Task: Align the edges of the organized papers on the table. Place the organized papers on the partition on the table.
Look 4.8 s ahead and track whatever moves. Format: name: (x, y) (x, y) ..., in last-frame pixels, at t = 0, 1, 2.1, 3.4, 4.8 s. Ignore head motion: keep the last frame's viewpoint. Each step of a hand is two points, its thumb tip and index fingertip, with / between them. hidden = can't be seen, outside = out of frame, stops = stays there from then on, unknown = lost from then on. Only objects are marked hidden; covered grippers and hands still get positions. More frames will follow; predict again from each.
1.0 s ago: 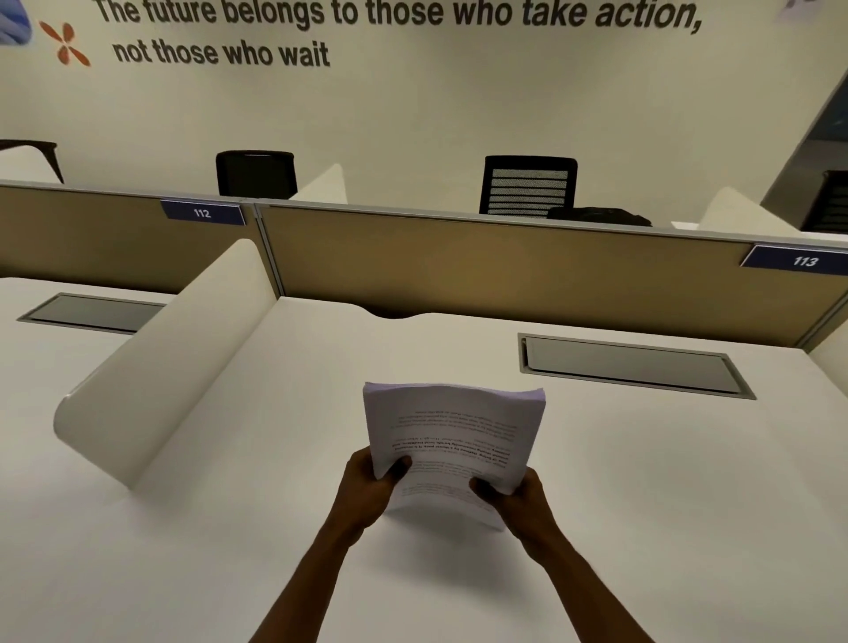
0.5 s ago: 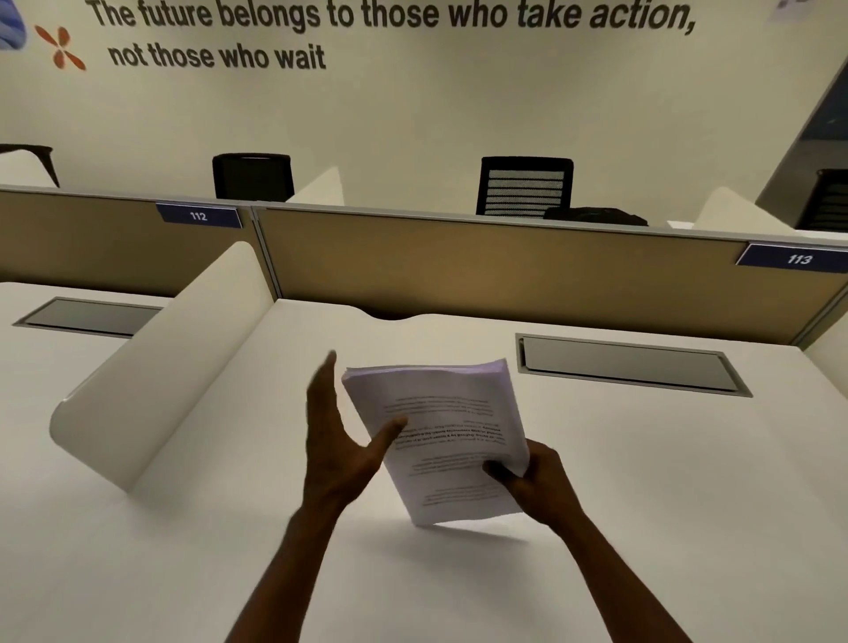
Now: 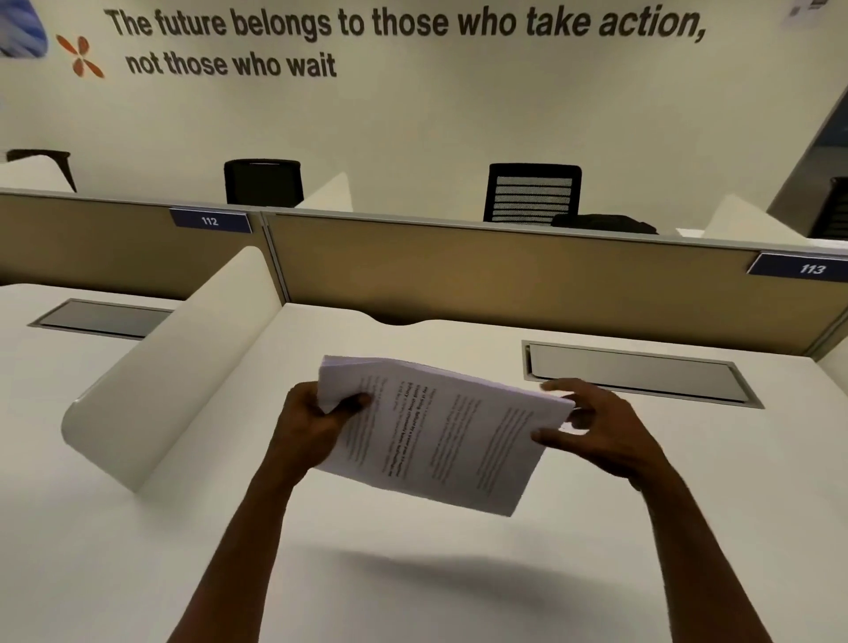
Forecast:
stack of printed white papers: (435, 434) (433, 474) (442, 470) (346, 470) (297, 340)
left hand: (365, 395)/(368, 400) (367, 462)/(367, 457) (359, 453)/(312, 448) (307, 457)/(302, 439) (277, 327)/(265, 323)
right hand: (533, 434)/(537, 391) (490, 495)/(497, 472) (466, 477)/(482, 445) (400, 461)/(386, 461) (318, 339)/(325, 341)

